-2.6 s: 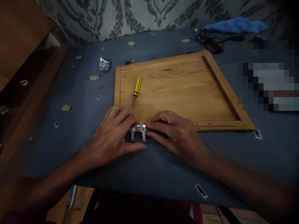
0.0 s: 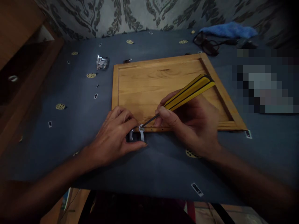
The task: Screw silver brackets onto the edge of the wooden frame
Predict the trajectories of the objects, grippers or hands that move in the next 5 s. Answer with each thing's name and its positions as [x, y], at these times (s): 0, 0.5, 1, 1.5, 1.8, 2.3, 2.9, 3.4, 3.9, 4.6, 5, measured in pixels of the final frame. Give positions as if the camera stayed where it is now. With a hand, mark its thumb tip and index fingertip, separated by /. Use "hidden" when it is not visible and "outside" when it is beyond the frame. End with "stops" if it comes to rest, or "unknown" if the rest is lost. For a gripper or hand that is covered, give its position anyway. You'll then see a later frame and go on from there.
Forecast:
yellow and black screwdriver: [179, 101] [163, 109] [148, 113] [151, 120] [156, 114] [146, 120] [167, 114] [164, 116] [161, 118] [132, 110] [133, 108]
right hand: [156, 110]/[163, 108] [142, 120]/[149, 116] [136, 124]/[139, 116] [141, 128]/[141, 110] [134, 125]/[146, 115] [128, 133]/[139, 121] [142, 118]/[159, 116] [138, 120]/[157, 117] [136, 124]/[151, 122] [116, 129]/[135, 119] [124, 113]/[125, 106]

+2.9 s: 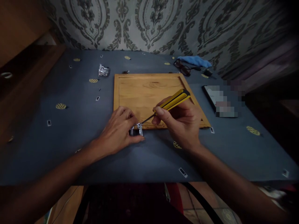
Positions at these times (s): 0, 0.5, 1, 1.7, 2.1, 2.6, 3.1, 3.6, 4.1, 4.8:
yellow and black screwdriver: [167, 106] [165, 108] [162, 110] [145, 104] [146, 102] [148, 102] [143, 103] [154, 99] [156, 101] [151, 105]
right hand: [152, 109]/[159, 111] [147, 112]/[157, 112] [144, 116]/[154, 116] [133, 116]/[143, 112] [140, 105]/[136, 103] [142, 106]/[136, 98] [136, 111]/[137, 107] [141, 107]/[151, 108] [143, 106]/[153, 107] [142, 115]/[142, 108]

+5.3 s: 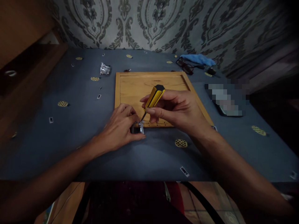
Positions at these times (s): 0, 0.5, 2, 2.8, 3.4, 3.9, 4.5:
yellow and black screwdriver: [152, 102] [161, 97] [160, 99] [158, 102] [154, 104] [163, 98] [157, 101]
right hand: [144, 112]/[143, 107] [145, 104]/[156, 104] [144, 106]/[153, 104] [141, 112]/[152, 107] [141, 114]/[149, 109] [147, 105]/[156, 104] [144, 109]/[152, 105]

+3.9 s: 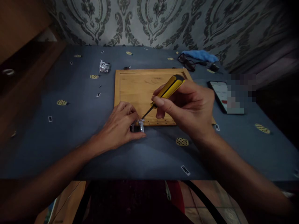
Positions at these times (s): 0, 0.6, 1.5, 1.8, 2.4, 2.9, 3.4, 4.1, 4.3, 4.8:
yellow and black screwdriver: [164, 95] [157, 98] [158, 98] [161, 97] [161, 98] [155, 100] [154, 96] [165, 93] [163, 95] [152, 95]
right hand: [147, 102]/[156, 101] [144, 107]/[152, 103] [144, 106]/[153, 104] [146, 103]/[155, 103] [145, 104]/[156, 105] [146, 108]/[149, 109] [145, 103]/[145, 100] [153, 93]/[159, 99] [150, 96]/[156, 100] [142, 99]/[149, 103]

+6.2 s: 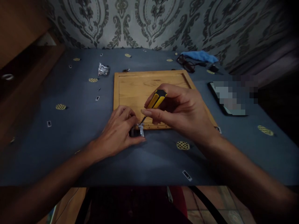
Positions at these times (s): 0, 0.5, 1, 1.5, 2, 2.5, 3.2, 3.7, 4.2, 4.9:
yellow and black screwdriver: [153, 105] [163, 102] [159, 103] [144, 101] [146, 99] [157, 103] [160, 107] [159, 107] [167, 101] [159, 105]
right hand: [136, 116]/[147, 110] [145, 107]/[159, 109] [143, 109]/[151, 104] [134, 108]/[139, 110] [131, 108]/[144, 104] [148, 110]/[151, 107] [145, 112]/[152, 111] [150, 112]/[153, 110] [155, 104]/[161, 100] [144, 113]/[158, 106]

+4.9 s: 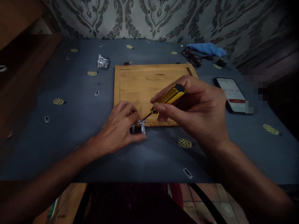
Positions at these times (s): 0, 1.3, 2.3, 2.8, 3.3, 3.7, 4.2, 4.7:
yellow and black screwdriver: [165, 101] [168, 101] [162, 101] [171, 100] [166, 101] [166, 103] [184, 97] [170, 102]
right hand: [148, 109]/[163, 102] [149, 107]/[168, 105] [142, 112]/[160, 107] [148, 106]/[169, 107] [146, 110]/[164, 107] [154, 109]/[156, 104] [160, 98]/[174, 100] [148, 108]/[165, 108]

